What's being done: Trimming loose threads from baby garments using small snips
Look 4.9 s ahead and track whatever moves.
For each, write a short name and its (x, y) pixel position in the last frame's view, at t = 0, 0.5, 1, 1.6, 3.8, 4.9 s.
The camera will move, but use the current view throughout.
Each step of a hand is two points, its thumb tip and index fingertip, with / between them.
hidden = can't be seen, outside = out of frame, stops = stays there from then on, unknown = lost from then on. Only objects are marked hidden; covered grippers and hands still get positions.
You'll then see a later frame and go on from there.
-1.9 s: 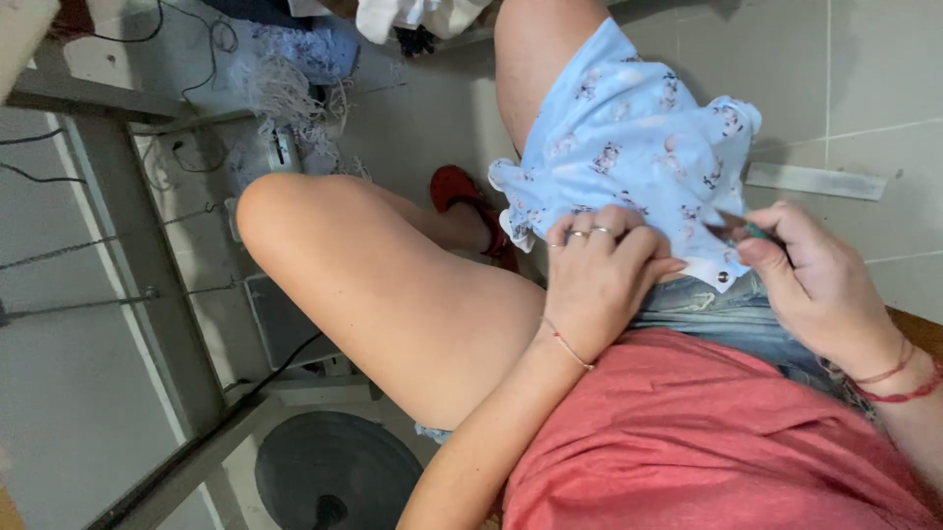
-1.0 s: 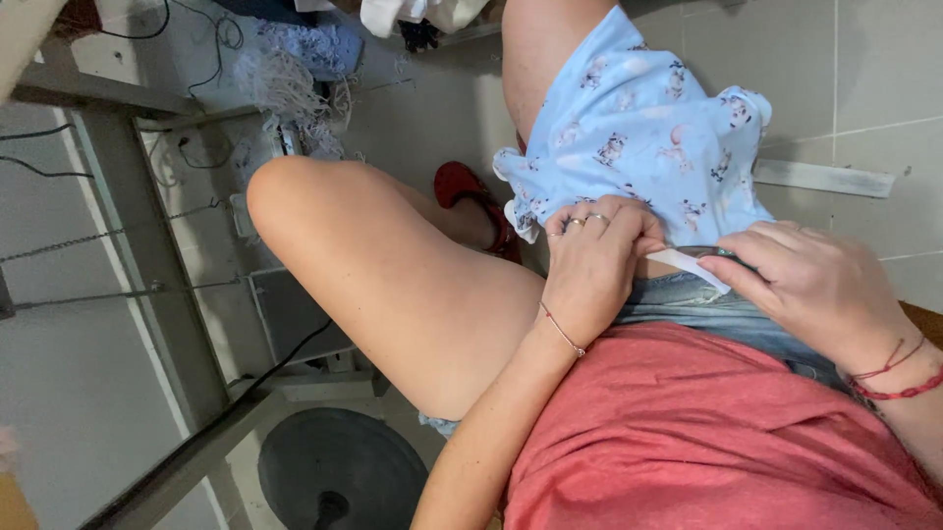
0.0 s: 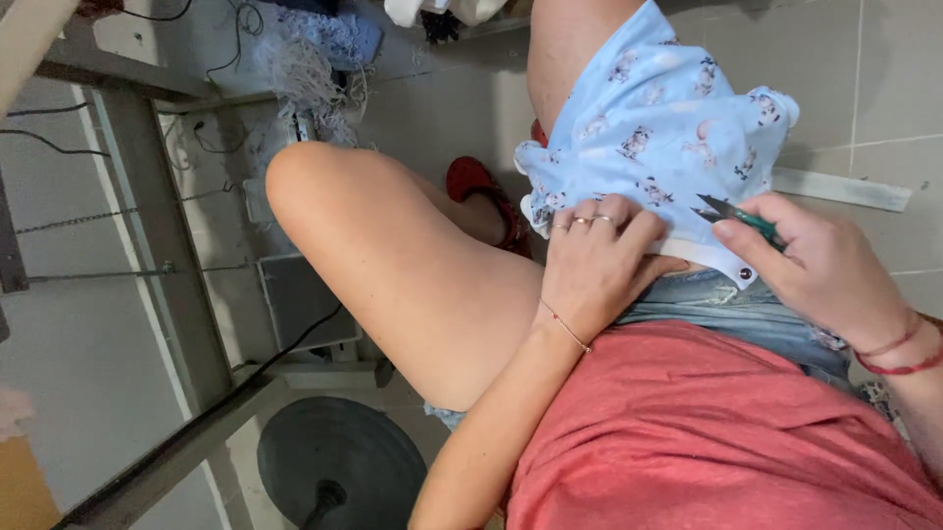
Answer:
green-handled thread snips: (740, 218) (744, 207) (739, 210) (739, 212) hidden (872, 172)
light blue printed baby garment: (660, 144) (662, 142) (663, 143) (664, 143) hidden outside
left hand: (693, 264)/(647, 237) (651, 235)/(646, 243) (641, 229)/(644, 225) (636, 228)/(635, 231) outside (512, 114)/(547, 17)
right hand: (724, 233)/(740, 228) (732, 214)/(734, 231) (725, 219)/(734, 230) (720, 228)/(734, 223) unknown

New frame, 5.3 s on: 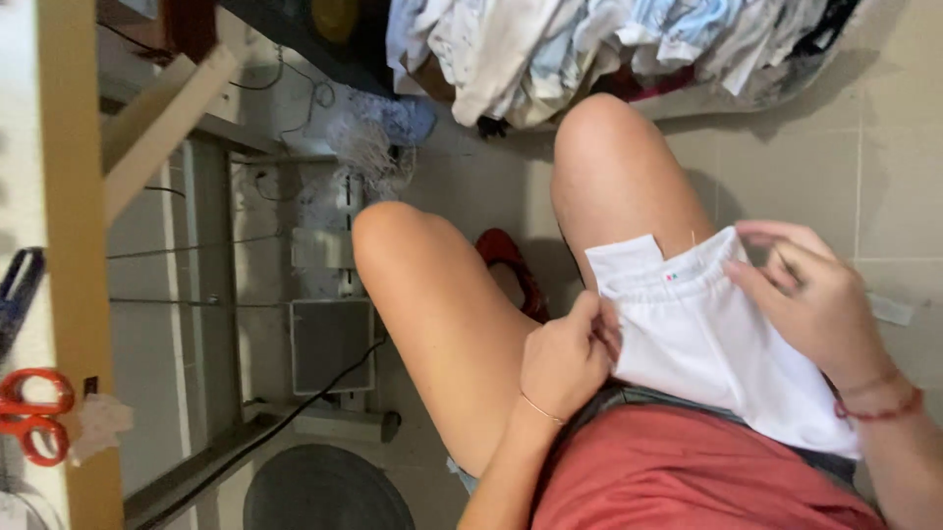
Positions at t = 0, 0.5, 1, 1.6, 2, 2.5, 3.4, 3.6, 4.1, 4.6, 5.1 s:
green-handled thread snips: (788, 269) (761, 292) (721, 280) (724, 274) (715, 276) (726, 272) (727, 262) (727, 262) (732, 258) (728, 273) (689, 284)
white baby pants: (715, 342) (729, 353) (712, 354) (709, 351) (710, 353) (708, 346) (690, 342) stops
left hand: (592, 352)/(610, 335) (702, 257)/(691, 243) (676, 245)/(656, 244) (677, 240)/(662, 248) (675, 236)/(668, 246) (623, 217)/(633, 225) (614, 263)/(600, 262) (630, 284)/(631, 260) (631, 267)/(624, 275) stops
right hand: (740, 276)/(802, 305) (715, 293)/(764, 305) (707, 287)/(733, 295) (709, 281)/(731, 288) (702, 281)/(722, 281) (712, 284)/(723, 281) (715, 274)/(728, 280) (715, 274)/(730, 280) (719, 267)/(734, 281) (710, 287)/(731, 286) (678, 293)/(723, 309)

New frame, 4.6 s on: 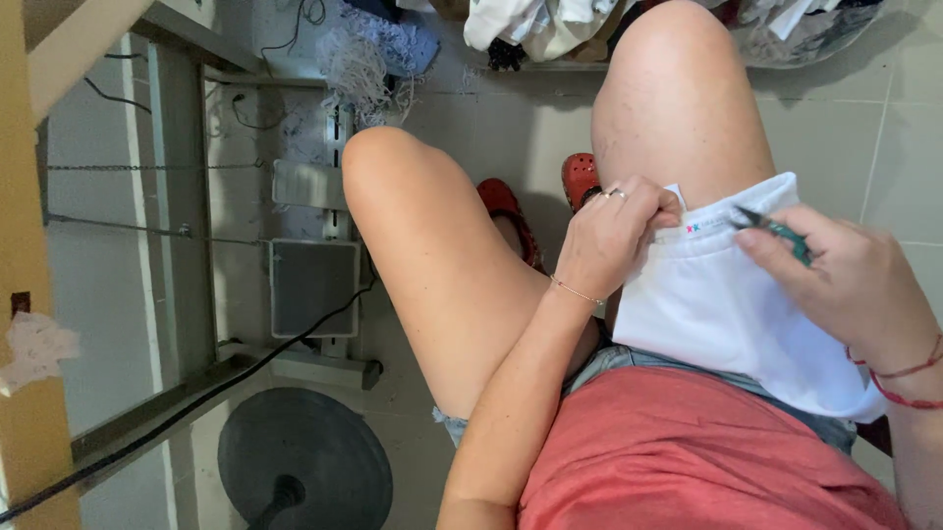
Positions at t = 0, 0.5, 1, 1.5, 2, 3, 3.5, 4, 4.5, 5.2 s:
green-handled thread snips: (771, 228) (726, 238) (726, 227) (761, 211) (823, 177) (798, 298) (770, 301) (777, 290) (750, 269) (748, 266)
white baby pants: (725, 300) (721, 301) (722, 303) (725, 302) (735, 304) (732, 267) (736, 264) (718, 267) (706, 266) (700, 268)
left hand: (670, 209)/(660, 216) (670, 210)/(660, 216) (657, 204)/(658, 206) (654, 198)/(659, 203) (689, 201)/(687, 208) (744, 306)/(722, 277) (717, 279)/(708, 278) (674, 271)/(676, 268) (695, 288)/(689, 286) (676, 287)/(660, 279)
right hand: (749, 242)/(770, 243) (712, 247)/(760, 267) (705, 240)/(752, 254) (736, 220)/(764, 232) (764, 212)/(793, 185) (773, 317)/(784, 280) (748, 317)/(788, 318) (755, 305)/(782, 309) (734, 281)/(746, 285) (731, 277)/(748, 283)

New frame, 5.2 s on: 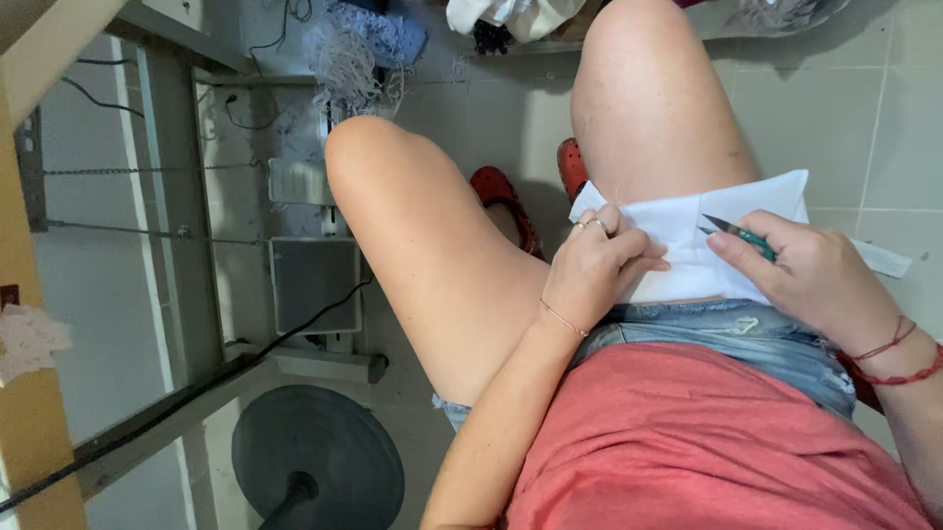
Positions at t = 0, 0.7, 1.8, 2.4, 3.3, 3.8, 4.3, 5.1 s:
green-handled thread snips: (738, 236) (709, 253) (861, 229) (788, 282) (816, 161) (762, 158) (751, 149) (825, 98)
white baby pants: (690, 240) (690, 234) (732, 226) (742, 224) (740, 249) (722, 235) (723, 234) (732, 170)
left hand: (665, 260)/(649, 253) (655, 231)/(651, 238) (715, 227)/(696, 238) (729, 226)/(702, 248) (723, 158)/(712, 161) (706, 116)/(710, 116) (713, 114)/(706, 114) (688, 183)/(671, 60)
right hand: (721, 248)/(740, 253) (696, 262)/(728, 262) (819, 245)/(842, 217) (768, 295)/(796, 293) (761, 168)/(788, 156) (736, 170)/(753, 152) (734, 154)/(751, 163) (727, 133)/(807, 140)

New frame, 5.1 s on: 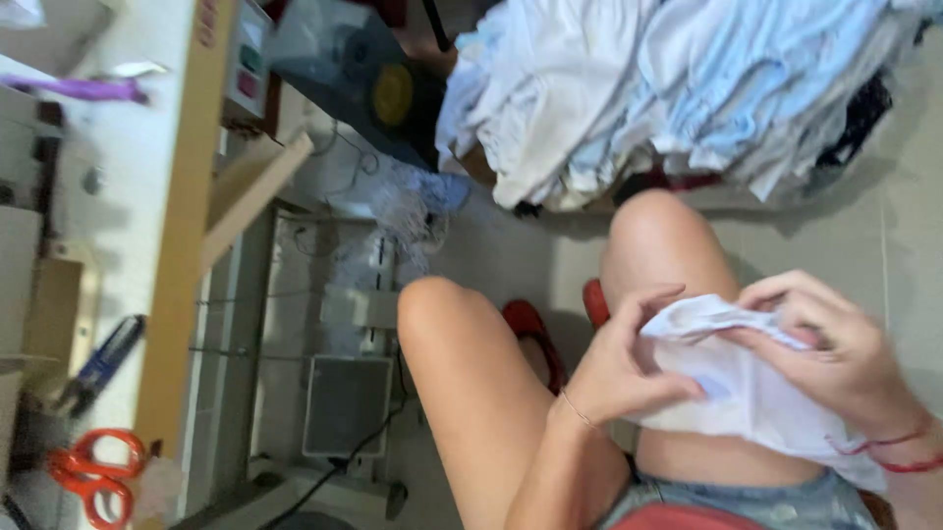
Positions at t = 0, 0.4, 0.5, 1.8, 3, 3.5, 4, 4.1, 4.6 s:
green-handled thread snips: (803, 324) hidden hidden (871, 445) (773, 433) (771, 431) (768, 427) (768, 427) (778, 430)
white baby pants: (737, 375) (723, 94) (720, 35) hidden hidden hidden hidden hidden hidden
left hand: (701, 393)/(678, 287) (586, 275)/(584, 260) (589, 281)/(588, 265) (707, 422)/(681, 396) (717, 409)/(712, 415) (719, 404)/(719, 405) (714, 401)/(716, 406) (711, 400)/(715, 407) (712, 402)/(715, 399)

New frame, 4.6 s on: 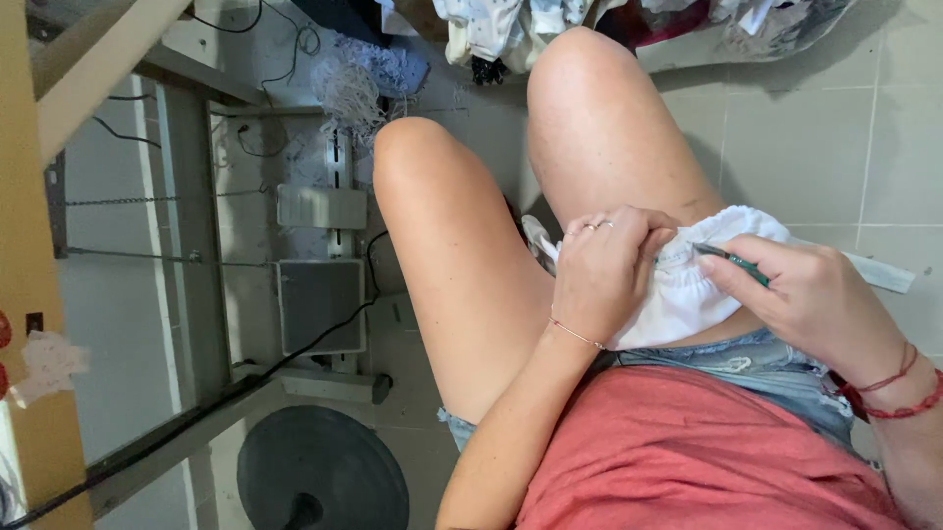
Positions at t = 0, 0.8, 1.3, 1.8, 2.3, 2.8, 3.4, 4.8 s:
green-handled thread snips: (731, 261) (730, 258) (719, 253) (772, 226) (798, 280) (758, 288) (782, 271) (792, 277)
white gathered baby bloomers: (678, 286) (682, 283) (680, 281) (685, 285) (689, 262) (682, 260) (680, 272) (692, 288)
left hand: (661, 232)/(666, 231) (676, 250)/(655, 221) (675, 244)/(656, 220) (692, 255)/(671, 243) (702, 277)/(702, 286) (704, 283)/(705, 290) (706, 286)/(691, 278) (675, 271)/(681, 275)
right hand: (711, 273)/(732, 282) (714, 271)/(729, 275) (702, 265)/(724, 263) (744, 241)/(748, 219) (768, 297)/(778, 287) (741, 305)/(770, 293) (752, 275)/(771, 259) (766, 295)/(789, 276)

